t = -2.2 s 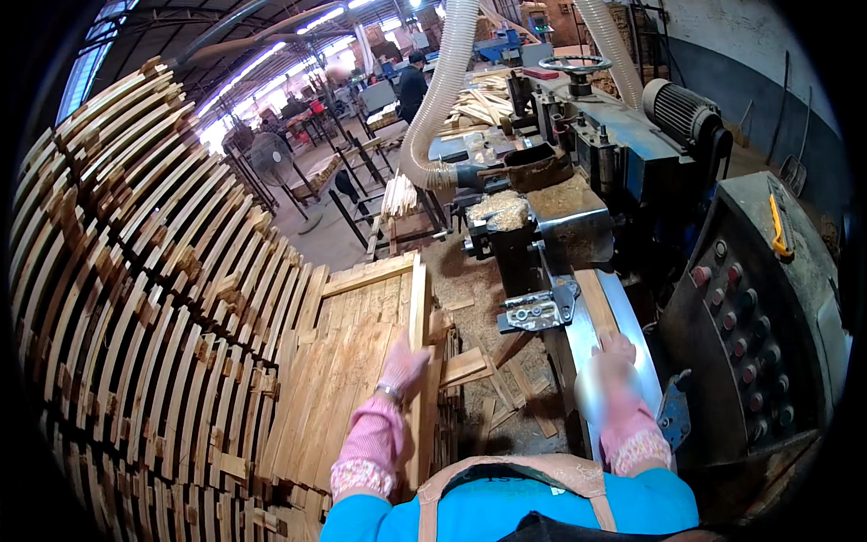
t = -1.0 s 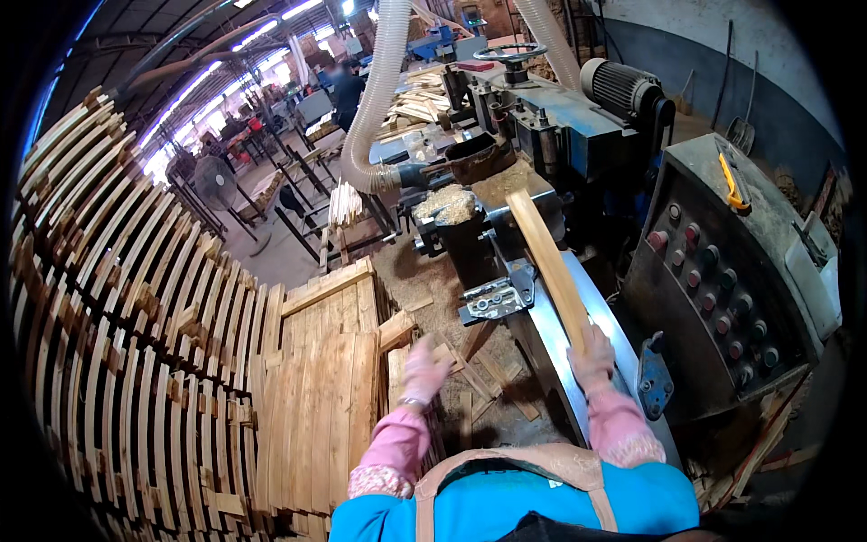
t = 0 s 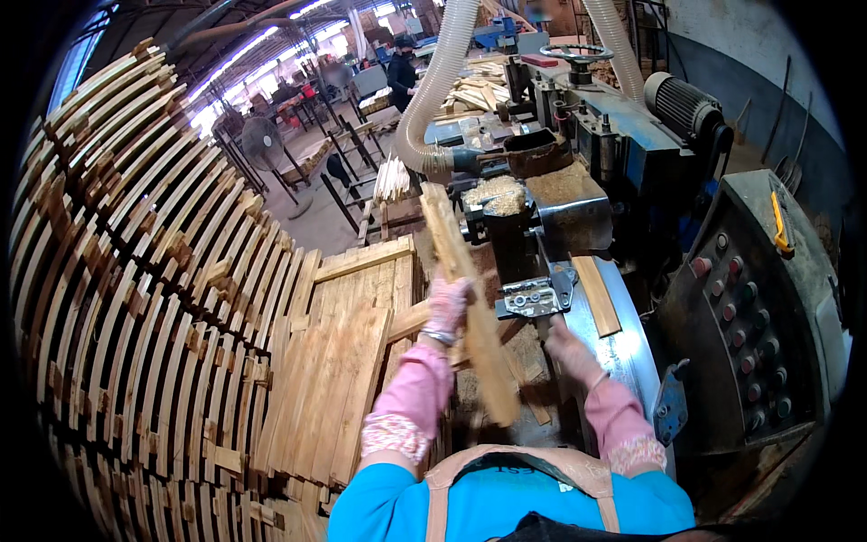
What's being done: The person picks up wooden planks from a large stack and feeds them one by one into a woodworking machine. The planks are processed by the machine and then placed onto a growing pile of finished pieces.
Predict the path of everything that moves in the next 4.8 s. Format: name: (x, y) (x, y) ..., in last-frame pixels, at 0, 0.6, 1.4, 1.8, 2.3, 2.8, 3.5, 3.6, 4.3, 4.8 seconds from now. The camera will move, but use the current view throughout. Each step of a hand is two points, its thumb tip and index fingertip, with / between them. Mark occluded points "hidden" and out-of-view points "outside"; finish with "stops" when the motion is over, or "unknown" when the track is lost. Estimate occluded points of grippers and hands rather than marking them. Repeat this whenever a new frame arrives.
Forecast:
wooden plank: (467, 305) (611, 311) (613, 362) (597, 300) (587, 272) hidden hidden hidden hidden hidden
wooden plank: (360, 396) (360, 396) (364, 371) (398, 330) (592, 354) (587, 271) (604, 332) (604, 324) (590, 277) hidden
wooden plank: (339, 396) (339, 396) (339, 396) (339, 396) (339, 396) (339, 396) (350, 358) (351, 352) (571, 310) (607, 298)
left hand: (470, 283)/(463, 267) (520, 358)/(514, 348) (373, 392)/(366, 371) (397, 328)/(382, 302) (550, 347)/(552, 334) (513, 340)/(506, 328) (351, 390)/(341, 371) (354, 380)/(341, 362) (556, 320)/(557, 307) (511, 353)/(510, 341)
right hand: (550, 350)/(564, 321) (617, 416)/(639, 397) (620, 449)/(637, 433) (597, 346)/(605, 336) (601, 454)/(621, 427) (605, 358)/(622, 337) (617, 414)/(630, 402) (613, 397)/(624, 383) (579, 430)/(606, 399) (614, 383)/(637, 361)

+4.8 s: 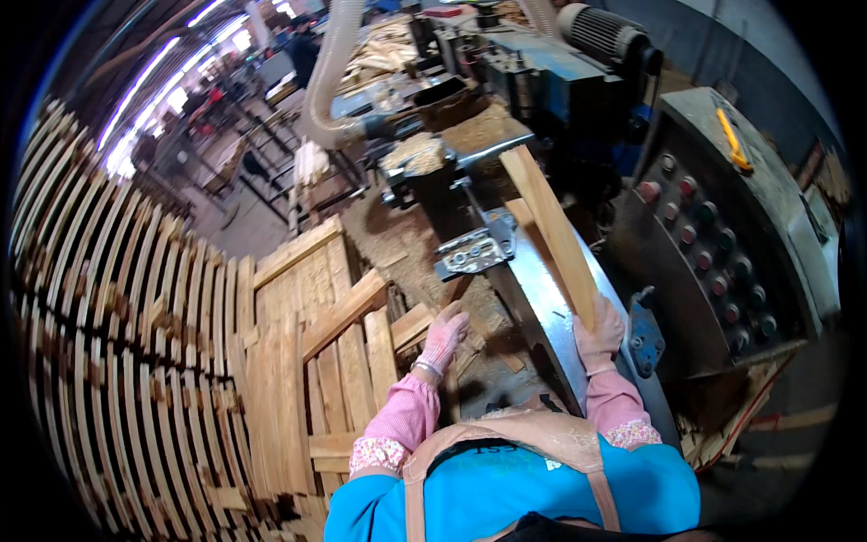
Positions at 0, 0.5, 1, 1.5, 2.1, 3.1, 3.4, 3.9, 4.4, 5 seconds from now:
wooden plank: (551, 237) (565, 294) (549, 254) (533, 226) hidden hidden hidden hidden hidden hidden
wooden plank: (294, 400) (294, 400) (290, 375) (405, 251) (547, 225) (553, 254) (539, 239) (515, 203) hidden hidden
wooden plank: hidden hidden hidden (258, 414) (258, 414) (258, 402) (274, 381) (528, 298) (532, 197) (572, 301)
wooden plank: hidden hidden hidden (287, 409) (287, 409) (287, 409) (287, 409) (287, 409) (287, 409) (291, 382)
left hand: (464, 314)/(461, 301) (310, 391)/(286, 382) (303, 396)/(285, 391) (417, 253)/(416, 250) (461, 321)/(457, 311) (278, 413)/(268, 418) (280, 362)/(280, 362) (528, 311)/(530, 310) (481, 318)/(471, 308) (320, 416)/(293, 404)
right hand: (579, 321)/(598, 295) (605, 393)/(618, 374) (571, 317)/(575, 303) (486, 335)/(492, 295) (580, 321)/(598, 299) (562, 318)/(578, 300) (517, 290)/(528, 268) (571, 391)/(583, 361) (560, 281)/(574, 255) (602, 390)/(615, 368)

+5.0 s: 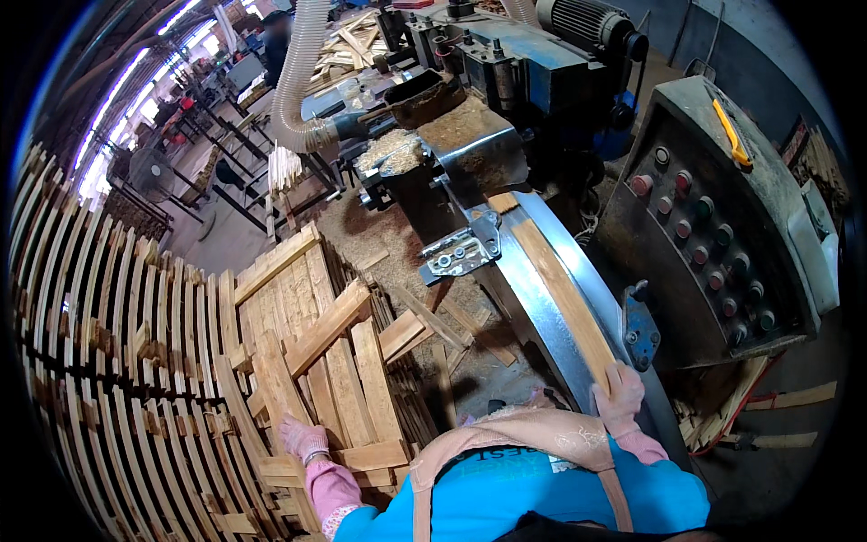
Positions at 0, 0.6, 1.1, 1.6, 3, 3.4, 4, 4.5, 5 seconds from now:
wooden plank: (565, 301) (531, 240) (531, 240) hidden hidden hidden hidden hidden hidden
wooden plank: (282, 400) (375, 276) (583, 326) (520, 228) hidden hidden hidden hidden hidden
wooden plank: hidden (289, 438) (289, 438) (289, 438) (541, 291) (543, 226) (577, 319) (530, 241) (523, 219)
wooden plank: (325, 329) (325, 329) (325, 329) (325, 329) (325, 329) (325, 329) (308, 344) (292, 272) (521, 285)
left hand: (314, 429)/(287, 419) (383, 280)/(381, 275) (472, 333)/(462, 321) (368, 337)/(346, 325) (497, 309)/(479, 282) (448, 334)/(433, 320) (309, 372)/(294, 346) (309, 303)/(299, 292) (502, 296)/(500, 287)
right hand: (598, 387)/(610, 365) (488, 314)/(495, 282) (599, 408)/(619, 377) (557, 312)/(571, 283) (573, 383)/(591, 349) (570, 318)/(592, 293) (607, 398)/(623, 372) (547, 295)/(555, 273) (561, 387)/(581, 351)

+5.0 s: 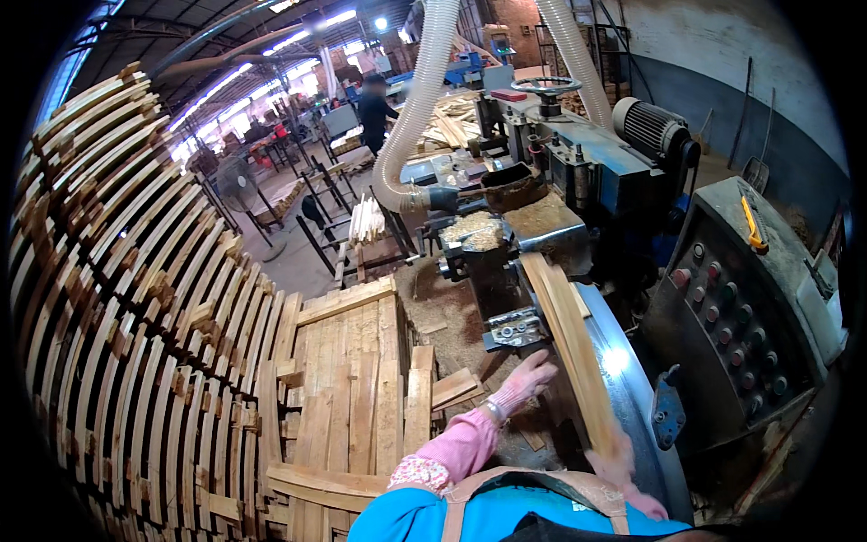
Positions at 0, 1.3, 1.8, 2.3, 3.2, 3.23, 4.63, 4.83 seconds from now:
wooden plank: (572, 352) (594, 349) (573, 315) (556, 292) hidden hidden hidden hidden
wooden plank: (332, 481) (352, 482) (343, 483) (435, 356) (626, 364) (630, 370) hidden hidden
wooden plank: (325, 496) (325, 496) (344, 492) (455, 356) (599, 372) (604, 372) (584, 320) (585, 310)
left hand: (552, 366)/(550, 360) (321, 471)/(296, 480) (315, 466)/(286, 469) (449, 352)/(431, 330) (597, 396)/(587, 387) (601, 391)/(591, 383) (423, 442)/(418, 421) (420, 434)/(409, 408)
right hand: (587, 456)/(611, 425) (612, 434)/(624, 417) (570, 355)/(574, 342) (524, 443)/(529, 405) (607, 457)/(634, 432) (609, 462)/(637, 437) (587, 387)/(594, 373) (574, 357)/(581, 346)

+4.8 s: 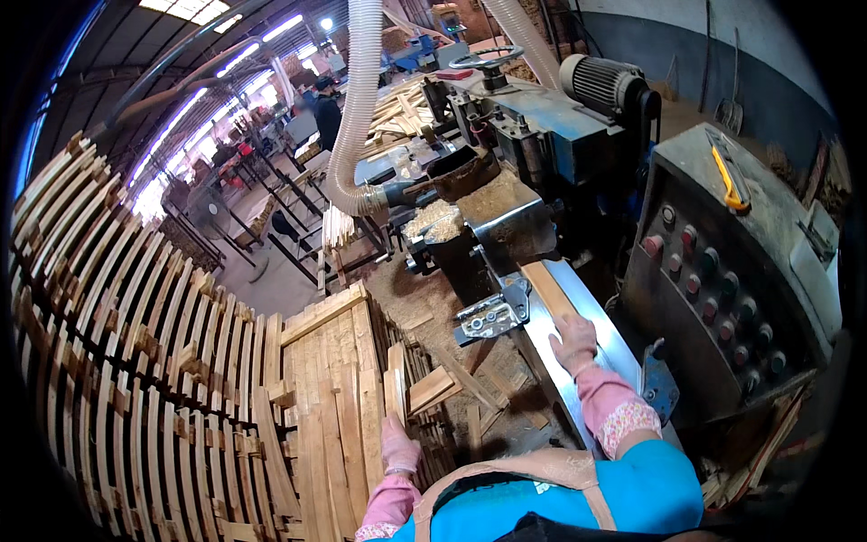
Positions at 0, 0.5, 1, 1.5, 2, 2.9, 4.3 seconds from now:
wooden plank: (549, 294) (537, 273) hidden hidden hidden hidden hidden
wooden plank: (396, 400) (488, 313) (552, 265) (573, 352) (562, 318) (525, 269) hidden
wooden plank: (371, 431) (371, 431) (371, 431) (369, 435) (351, 409) (588, 351) (539, 279)
wooden plank: hidden hidden (341, 445) (341, 445) (341, 445) (341, 445) (546, 342)
wooden plank: hidden hidden (332, 460) (332, 460) (332, 460) (332, 460) (354, 432)
left hand: (410, 439)/(394, 415) (498, 330)/(490, 320) (499, 390)/(482, 371) (400, 458)/(366, 440) (376, 440)/(360, 428) (506, 406)/(502, 397) (379, 469)/(348, 450)
right hand: (551, 339)/(556, 326) (530, 423)/(547, 388) (586, 359)/(601, 343) (617, 436)/(630, 416) (585, 375)/(592, 365) (610, 428)/(626, 402) (594, 403)/(606, 374)

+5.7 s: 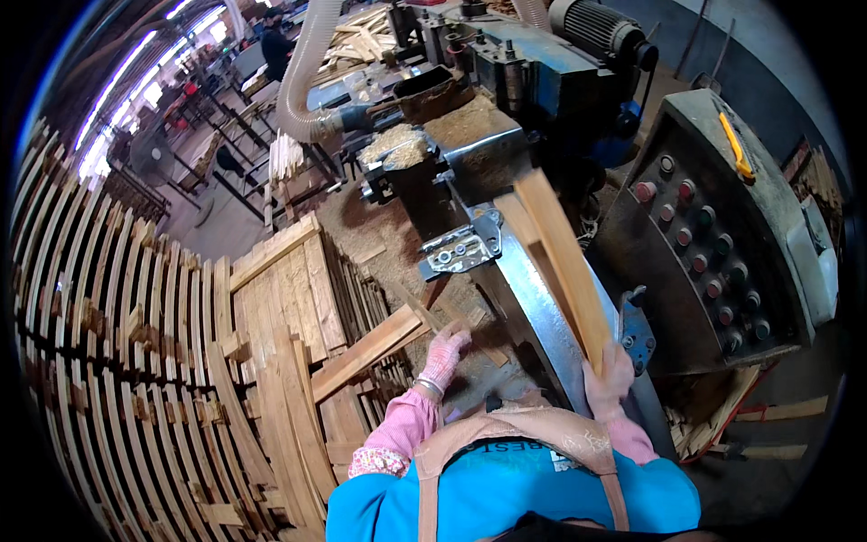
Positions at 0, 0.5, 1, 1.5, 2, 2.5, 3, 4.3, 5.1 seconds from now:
wooden plank: (565, 271) (534, 249) (542, 263) (530, 231) hidden hidden hidden hidden hidden
wooden plank: (306, 413) (306, 413) (287, 417) (375, 254) (577, 308) (511, 221) (551, 286) hidden (507, 203)
wooden plank: (367, 352) (367, 352) (367, 352) (367, 352) (367, 352) (367, 352) (333, 347) (528, 207) (569, 318)
left hand: (467, 332)/(464, 321) (358, 362)/(331, 359) (307, 425)/(292, 422) (400, 261)/(397, 261) (476, 341)/(472, 332) (430, 329)/(404, 308) (349, 351)/(329, 320) (484, 309)/(486, 303) (305, 430)/(283, 418)
right hand: (586, 365)/(606, 338) (568, 333)/(583, 303) (573, 339)/(583, 322) (486, 310)/(493, 270) (589, 395)/(612, 367) (552, 305)/(568, 274) (582, 359)/(595, 335) (568, 315)/(588, 292) (603, 412)/(623, 388)

